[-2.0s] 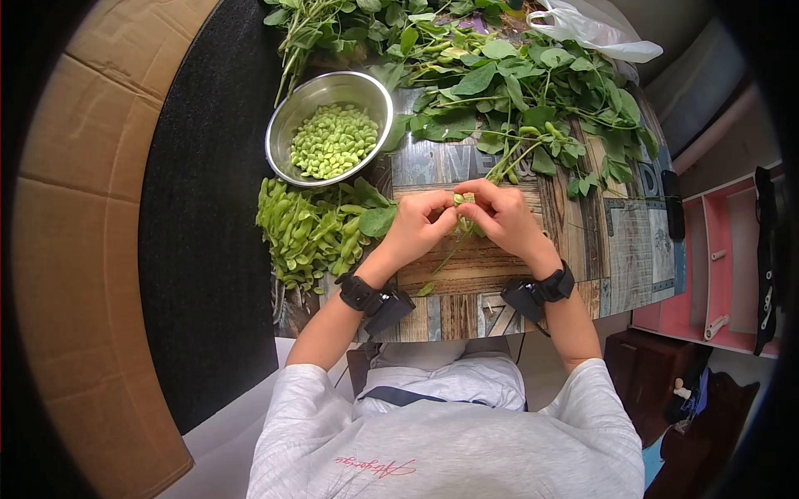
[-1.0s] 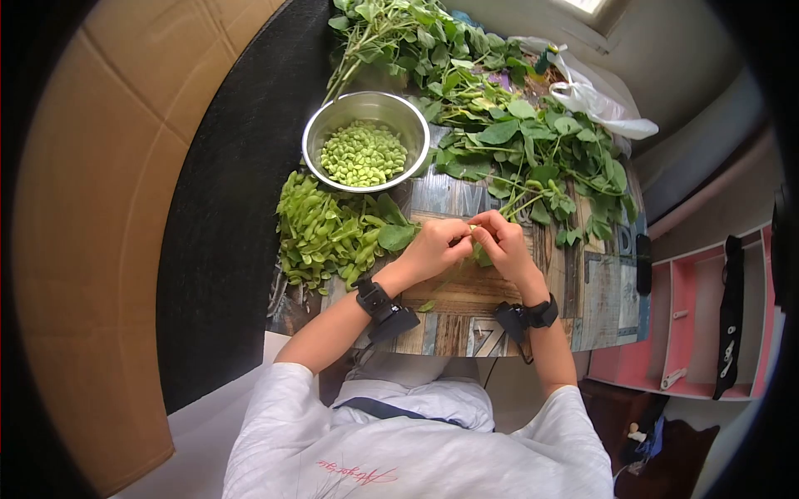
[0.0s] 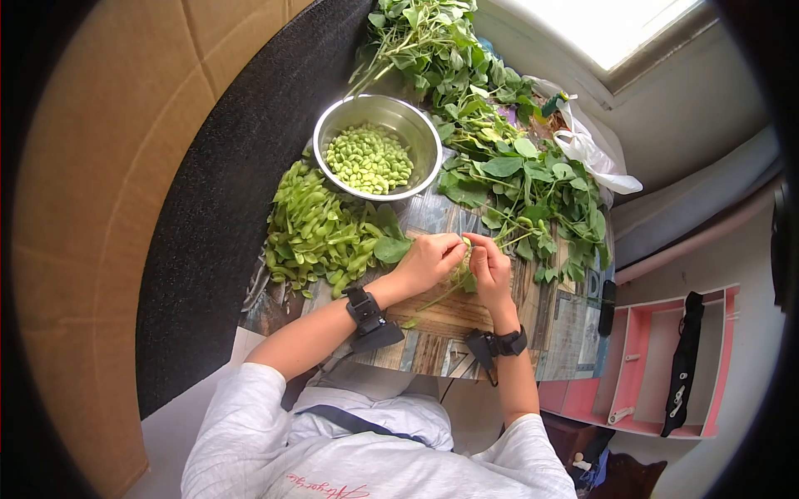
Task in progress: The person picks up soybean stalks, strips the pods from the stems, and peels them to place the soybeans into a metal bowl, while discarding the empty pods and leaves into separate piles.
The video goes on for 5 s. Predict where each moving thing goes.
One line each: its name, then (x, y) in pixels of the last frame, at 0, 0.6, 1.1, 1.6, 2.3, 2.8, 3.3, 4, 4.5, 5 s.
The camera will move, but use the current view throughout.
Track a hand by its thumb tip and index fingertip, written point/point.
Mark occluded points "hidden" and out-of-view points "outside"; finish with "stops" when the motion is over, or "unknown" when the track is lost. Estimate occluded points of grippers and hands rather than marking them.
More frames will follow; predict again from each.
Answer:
leafy soybean stalk: (507, 233) (507, 233) (507, 233) (507, 233) (507, 233) (507, 233) (507, 233) (513, 239) (520, 231) (526, 215)
left hand: (464, 249)/(458, 250) (467, 264)/(461, 263) (460, 244)/(452, 248) (458, 256)/(457, 252) (394, 118)/(383, 126) (364, 223)/(362, 210) (480, 261)/(472, 256) (481, 268)/(480, 254) (483, 247)/(476, 241) (495, 241)/(484, 239)
right hand: (474, 247)/(466, 236) (480, 247)/(466, 250) (513, 141)/(505, 156) (427, 124)/(411, 114) (549, 260)/(538, 241) (546, 268)/(535, 261) (502, 264)/(510, 265) (555, 244)/(556, 256) (580, 254)/(571, 260) (583, 264)/(573, 273)

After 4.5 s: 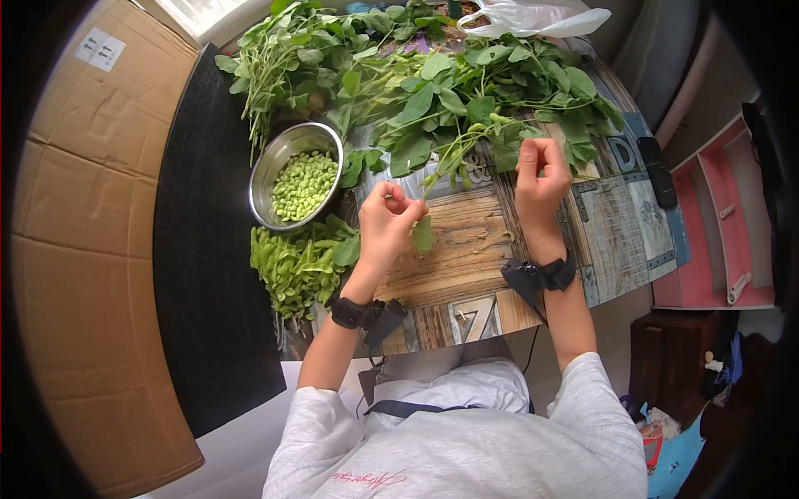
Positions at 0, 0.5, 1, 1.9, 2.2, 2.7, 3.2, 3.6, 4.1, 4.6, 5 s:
leafy soybean stalk: (454, 157) (436, 142) (445, 157) (442, 152) (442, 152) (441, 152) (436, 145) (433, 175) stops
green soybean pod: hidden hidden hidden (444, 148) (442, 144) (449, 118) (457, 89) (463, 171) (418, 226) (397, 224) (398, 229)
left hand: (418, 201)/(402, 202) (412, 192)/(396, 199) (418, 205)/(405, 211) (435, 157)/(434, 145) (433, 151)/(431, 145) (435, 149)/(434, 144) (427, 148)/(429, 145) (426, 188)/(422, 161) (411, 239)/(413, 231) (396, 235)/(389, 233) (398, 240)/(394, 237)
right hand: (523, 140)/(523, 153) (532, 151)/(532, 168) (459, 170)/(467, 172) (453, 143)/(454, 143) (449, 140)/(451, 139) (454, 147)/(452, 149) (458, 94)/(453, 87) (468, 172)/(463, 161) (420, 231)/(414, 223) (403, 223)/(402, 221) (403, 236)/(403, 229)

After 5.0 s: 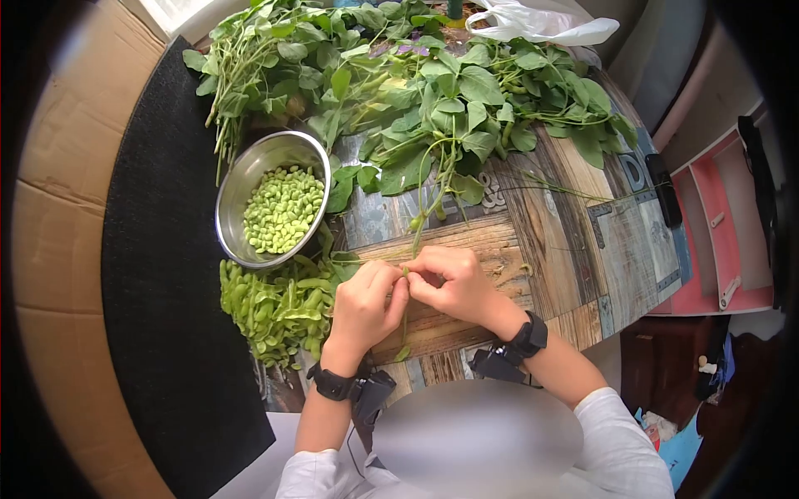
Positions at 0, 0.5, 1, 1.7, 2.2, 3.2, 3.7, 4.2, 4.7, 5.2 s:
left hand: (404, 281)/(400, 279) (402, 282)/(398, 271) (406, 286)/(402, 276) (401, 279)/(404, 269) (407, 271)/(409, 273) (393, 262)/(401, 272) (396, 265)/(405, 273) (402, 268)/(408, 274) (388, 262)/(395, 263) (395, 269)/(399, 268)
right hand: (412, 278)/(410, 269) (412, 280)/(407, 267) (411, 290)/(405, 272) (415, 283)/(414, 272) (415, 274)/(413, 269) (409, 274)/(407, 265) (411, 280)/(410, 265) (413, 282)/(416, 272) (424, 275)/(431, 293) (412, 278)/(420, 281)

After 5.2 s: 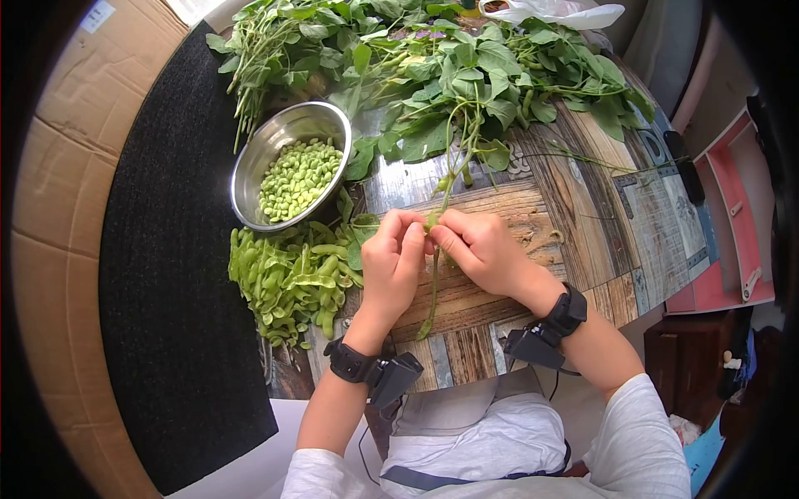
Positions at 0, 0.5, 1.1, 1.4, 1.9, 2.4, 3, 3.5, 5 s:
green soybean pod: (431, 222) (435, 222) (434, 238) (430, 223) (429, 224) (427, 227) (418, 215) (431, 218) (437, 214)
left hand: (417, 227)/(422, 227) (393, 219)/(406, 230) (425, 224)/(428, 246) (404, 211)/(416, 233) (419, 217)/(429, 222) (412, 217)/(422, 229) (438, 232)/(440, 224) (430, 230)/(431, 233) (431, 226)/(436, 227)
right hand: (436, 232)/(445, 240) (441, 228)/(442, 244) (443, 233)/(449, 260) (447, 218)/(451, 252) (436, 231)/(437, 237) (438, 233)/(423, 218) (442, 219)/(431, 208) (442, 218)/(441, 208) (451, 203)/(441, 211)

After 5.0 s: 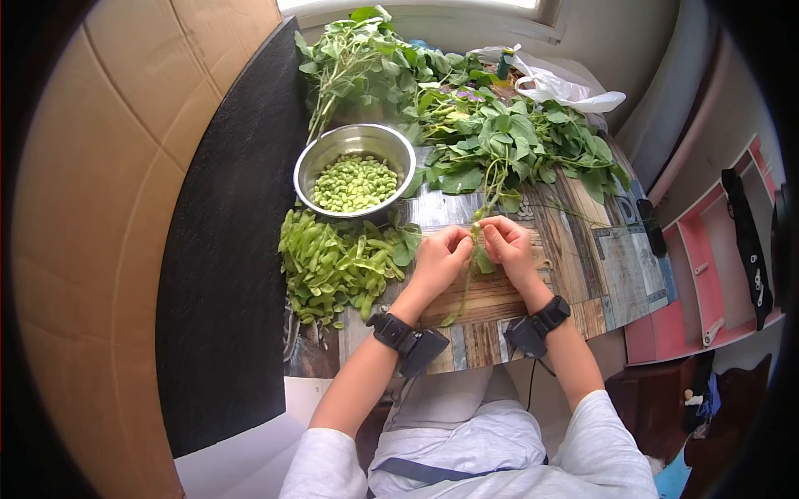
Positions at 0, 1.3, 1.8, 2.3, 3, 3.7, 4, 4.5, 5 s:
leafy soybean stalk: (492, 200) (492, 200) (492, 200) (492, 200) (492, 200) (492, 200) (486, 204) (476, 197) (473, 199)
green soybean pod: (476, 230) (474, 238) (472, 234) (476, 235) (482, 236) (494, 289) stops
left hand: (466, 240)/(467, 242) (470, 242)/(474, 236) (462, 237)/(465, 231) (467, 243)/(463, 236) (471, 239)/(472, 230) (483, 258)/(484, 255) (469, 250)/(465, 238) (449, 239)/(443, 229) (449, 240)/(444, 231)
right hand: (488, 223)/(478, 228) (483, 231)/(483, 230) (504, 214)/(498, 223) (370, 146)/(372, 137) (475, 244)/(474, 230) (504, 283)/(506, 277) (530, 278)/(530, 273) (541, 216)/(543, 215) (523, 212)/(523, 208)

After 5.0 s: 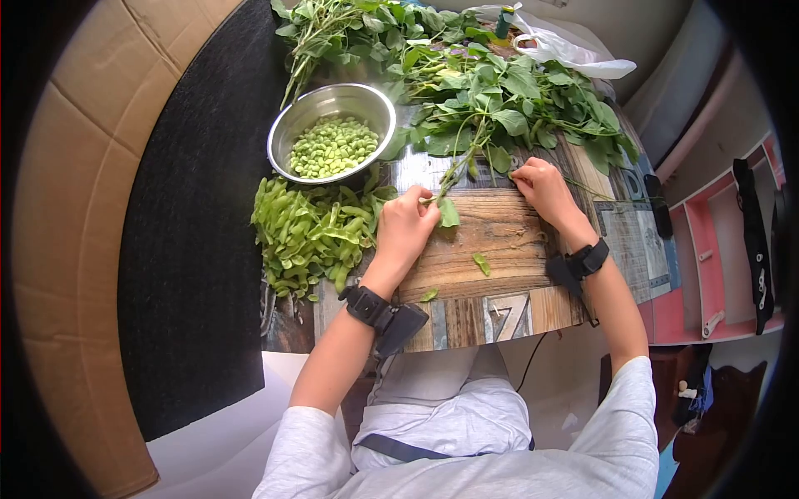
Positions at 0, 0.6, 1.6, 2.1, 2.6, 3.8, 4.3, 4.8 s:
leafy soybean stalk: (461, 162) (461, 162) (462, 164) (464, 167) (472, 157) (476, 145) stops
left hand: (432, 207)/(427, 197) (432, 206)/(426, 194) (433, 205)/(427, 195) (431, 202)/(422, 188) (430, 204)/(422, 190) (488, 168)/(491, 160) (480, 161)/(491, 152) (485, 165)/(483, 159)
right hand: (518, 178)/(517, 174) (522, 188)/(522, 187) (539, 173)/(533, 168) (340, 204)/(339, 201) (374, 179)/(372, 169) (480, 170)/(483, 172) (497, 168)/(496, 162) (500, 171)/(501, 171)

